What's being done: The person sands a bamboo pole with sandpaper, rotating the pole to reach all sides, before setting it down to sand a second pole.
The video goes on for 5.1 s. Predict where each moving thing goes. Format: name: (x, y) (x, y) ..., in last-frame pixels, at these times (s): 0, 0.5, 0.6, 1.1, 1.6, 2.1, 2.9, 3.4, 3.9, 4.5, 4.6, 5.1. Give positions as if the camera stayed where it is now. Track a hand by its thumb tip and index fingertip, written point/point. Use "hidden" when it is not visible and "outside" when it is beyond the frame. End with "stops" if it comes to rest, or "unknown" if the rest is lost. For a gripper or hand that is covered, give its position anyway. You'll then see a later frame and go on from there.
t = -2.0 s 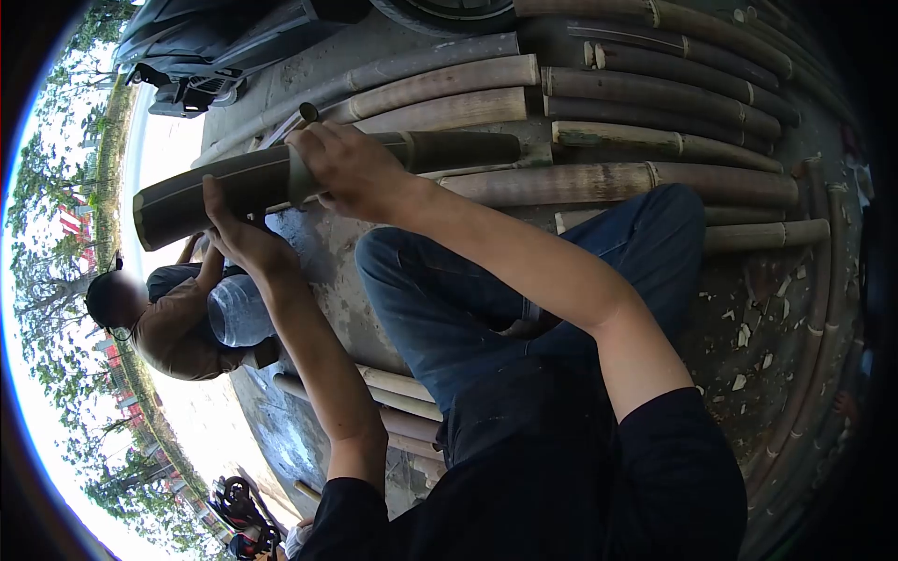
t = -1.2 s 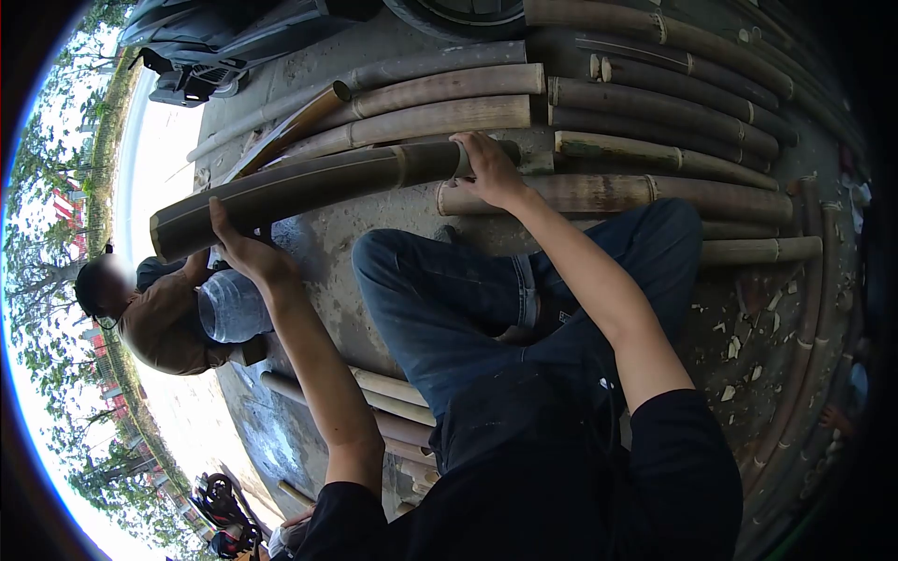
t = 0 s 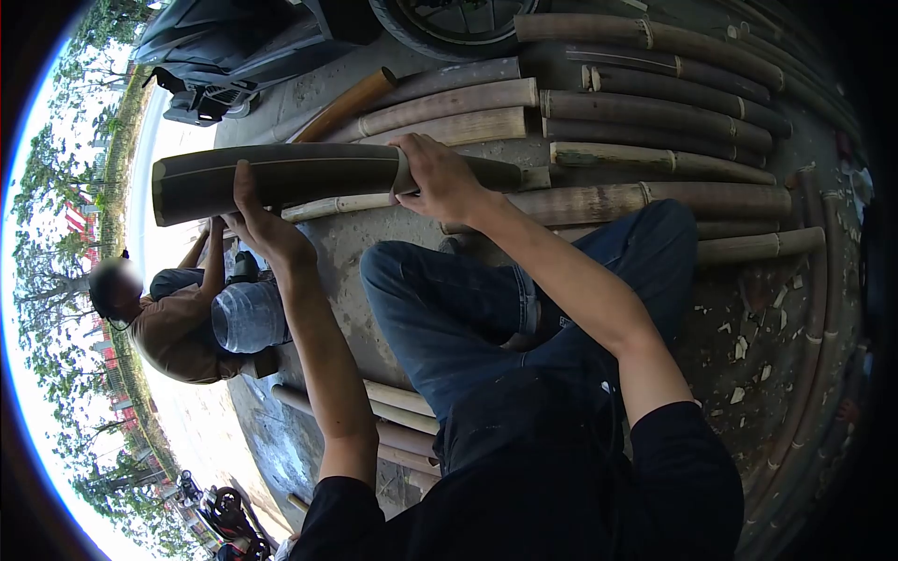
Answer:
dark bamboo pole: (344, 168) (397, 149) (403, 150) (388, 136) (392, 144) (356, 153) (347, 158) (347, 147) (389, 146) (376, 157) (374, 159) (341, 181)
piece of sandpaper: (401, 171) (271, 153) (275, 161) (137, 154) (162, 169) (418, 159) (502, 168) (407, 156) (237, 164) (133, 190) (155, 192) (381, 178)
left hand: (238, 165)/(233, 158) (235, 200)/(251, 147) (302, 219)/(308, 157) (421, 173)/(397, 132) (409, 197)/(393, 158) (382, 194)/(387, 153) (360, 171)/(363, 154) (364, 185)/(380, 144) (426, 200)/(413, 171) (434, 188)/(408, 170) (407, 189)/(400, 169) (394, 223)/(393, 182)
right hand: (397, 195)/(393, 145) (286, 188)/(278, 122) (287, 192)/(275, 124) (184, 186)/(175, 99) (208, 201)/(184, 118) (408, 191)/(397, 132) (494, 188)/(489, 152) (403, 188)/(389, 128) (254, 201)/(235, 125) (182, 218)/(167, 141) (204, 218)/(188, 143) (381, 208)/(362, 150)

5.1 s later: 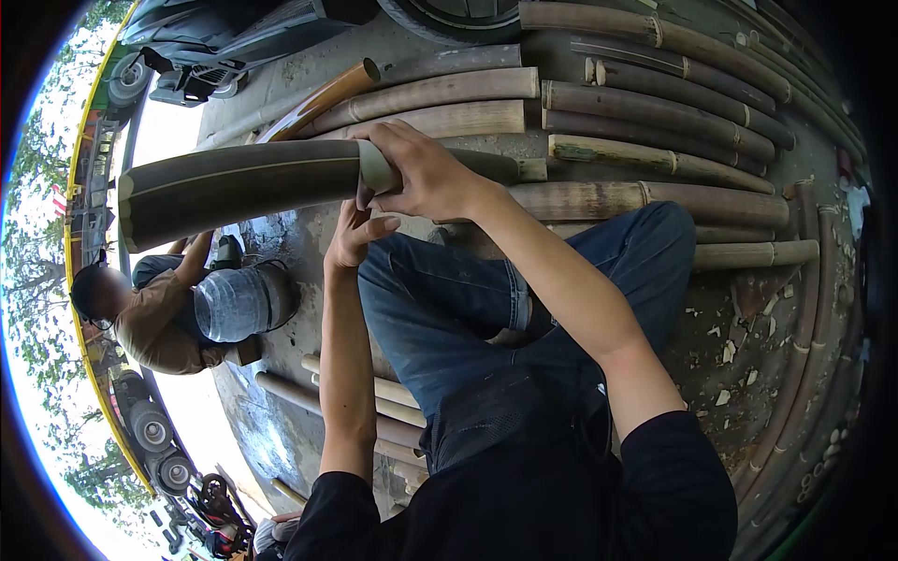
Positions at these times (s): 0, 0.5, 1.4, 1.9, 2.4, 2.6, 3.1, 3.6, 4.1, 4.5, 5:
dark bamboo pole: (330, 171) (344, 160) (332, 170) (335, 166) (339, 159) (335, 157) (282, 127) (345, 99) (172, 120) (332, 135) (340, 143)
piece of sandpaper: (373, 170) (420, 164) (496, 171) (497, 170) (448, 161) (409, 161) (322, 144) (125, 138) (221, 135) (386, 149) (392, 153)
left hand: (386, 218)/(385, 172) (366, 178)/(376, 155) (218, 180)/(215, 142) (203, 185)/(224, 139) (200, 160)/(213, 137) (186, 184)/(211, 135) (217, 174)/(211, 128) (291, 189)/(292, 163) (293, 176)/(296, 153) (298, 170)/(318, 141) (278, 161)/(292, 142)
right hand: (373, 202)/(354, 138) (413, 192)/(405, 137) (487, 187)/(486, 152) (485, 188)/(486, 146) (435, 180)/(436, 132) (404, 186)/(396, 129) (313, 183)/(298, 92) (167, 196)/(155, 80) (236, 193)/(211, 82) (367, 186)/(358, 108) (383, 180)/(379, 122)

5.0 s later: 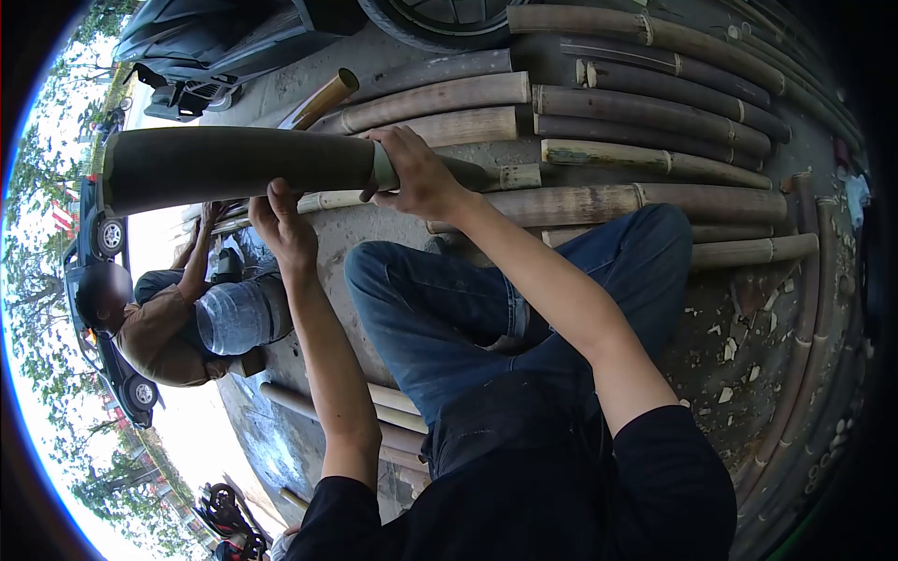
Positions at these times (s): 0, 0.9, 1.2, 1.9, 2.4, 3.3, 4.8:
dark bamboo pole: (330, 161) (316, 157) (322, 153) (381, 140) (382, 141) (315, 172) (301, 170)
piece of sandpaper: (382, 168) (468, 176) (418, 167) (189, 134) (147, 148) (449, 175) (388, 177)
left hand: (268, 183)/(282, 162) (262, 166)/(271, 157) (267, 160)/(278, 150) (349, 196)/(329, 166) (268, 199)/(295, 158) (283, 168)/(278, 166) (118, 151)/(105, 145)
right hand: (375, 195)/(367, 138) (459, 193)/(461, 156) (409, 186)/(407, 139) (198, 187)/(183, 90) (176, 192)/(155, 95) (442, 192)/(439, 154) (374, 205)/(369, 145)

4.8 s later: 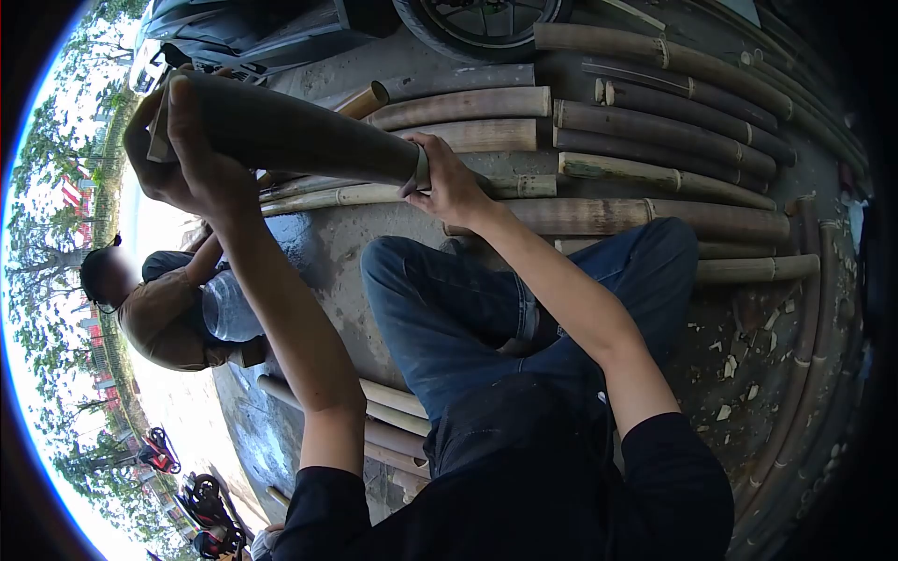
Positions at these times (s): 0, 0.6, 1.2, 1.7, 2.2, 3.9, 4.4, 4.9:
dark bamboo pole: (344, 147) (266, 109) (305, 119) (330, 126) (334, 146) (422, 186) hidden hidden
piece of sandpaper: (418, 170) (290, 124) (169, 79) (370, 145) (393, 163) (400, 137) hidden hidden
left hand: (178, 90)/(158, 89) (144, 105)/(172, 77) (87, 180)/(167, 76) (165, 102)/(172, 83) (162, 132)/(161, 118) (345, 100)/(351, 84) unknown
right hand: (402, 196)/(404, 137) (284, 160)/(291, 69) (187, 115)/(194, 5) (352, 172)/(362, 103) (381, 185)/(387, 131) (372, 146)/(382, 88) unknown

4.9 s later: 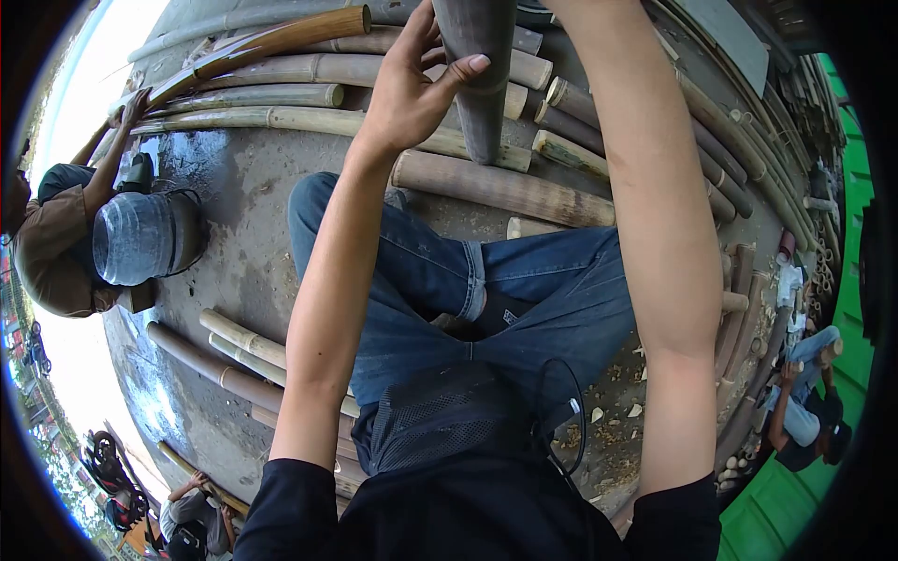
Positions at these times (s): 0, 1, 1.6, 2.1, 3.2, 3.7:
dark bamboo pole: hidden (477, 52) (448, 46) (433, 51) (434, 39) (444, 48)
piece of sandpaper: hidden (484, 78) (476, 130) (480, 142) outside hidden

